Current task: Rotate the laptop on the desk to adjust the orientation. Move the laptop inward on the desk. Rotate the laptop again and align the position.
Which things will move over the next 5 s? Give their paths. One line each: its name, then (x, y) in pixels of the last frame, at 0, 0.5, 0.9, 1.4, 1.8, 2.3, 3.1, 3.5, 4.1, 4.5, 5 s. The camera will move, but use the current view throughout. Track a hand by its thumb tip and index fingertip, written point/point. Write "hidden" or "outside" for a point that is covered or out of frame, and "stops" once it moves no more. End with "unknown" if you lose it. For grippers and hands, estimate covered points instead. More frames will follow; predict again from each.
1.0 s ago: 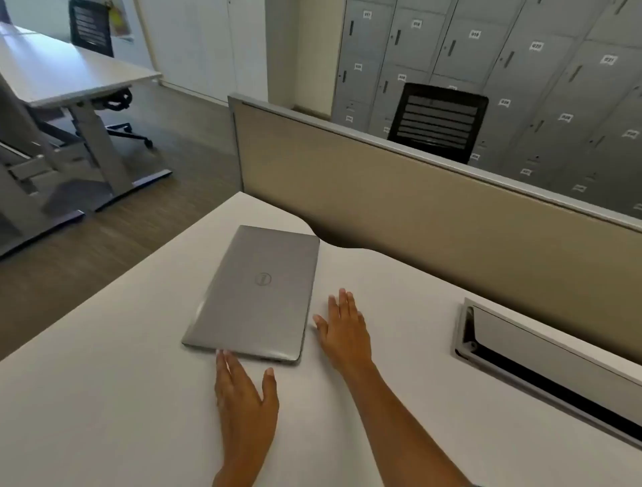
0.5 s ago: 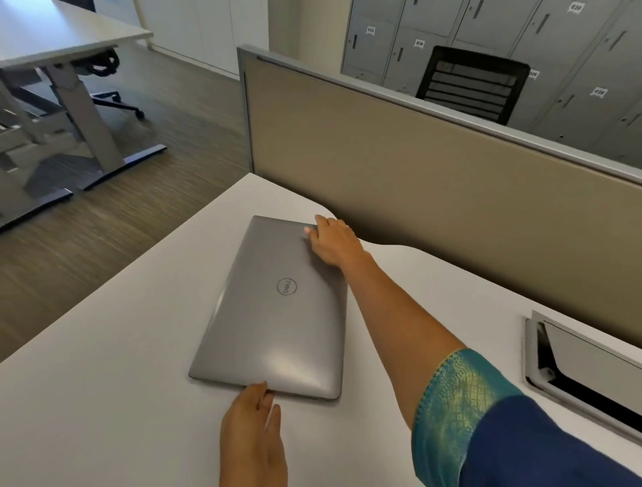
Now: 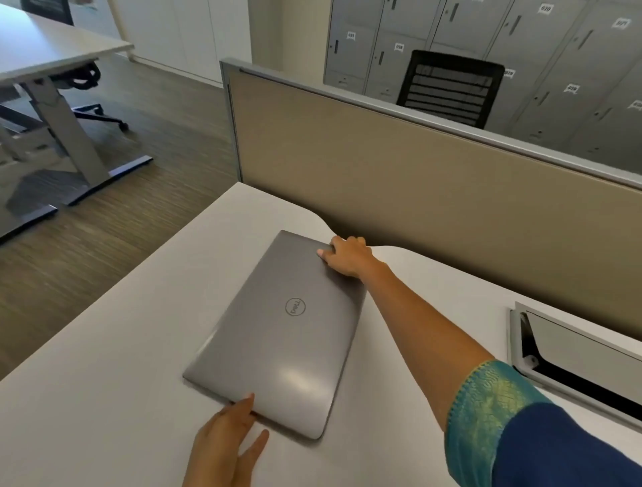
silver Dell laptop: (288, 319) (369, 423) outside outside outside outside outside outside outside outside outside
left hand: (254, 394)/(249, 397) outside/(270, 462) outside outside outside outside outside outside outside outside outside
right hand: (320, 250)/(334, 252) (434, 348)/(446, 347) outside outside outside outside outside outside outside outside outside

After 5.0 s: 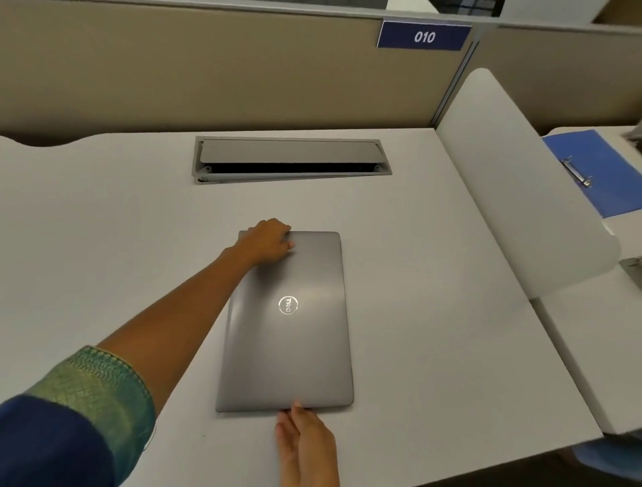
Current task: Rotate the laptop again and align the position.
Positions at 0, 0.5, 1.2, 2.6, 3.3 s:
left hand: (291, 244)/(284, 238) (288, 250)/(281, 234) (216, 299)/(196, 295) (212, 321)/(198, 318) (212, 324)/(196, 320)
right hand: (283, 410)/(282, 408) (297, 416)/(300, 410) (370, 325)/(371, 311) (370, 310)/(371, 298) (371, 307)/(371, 296)

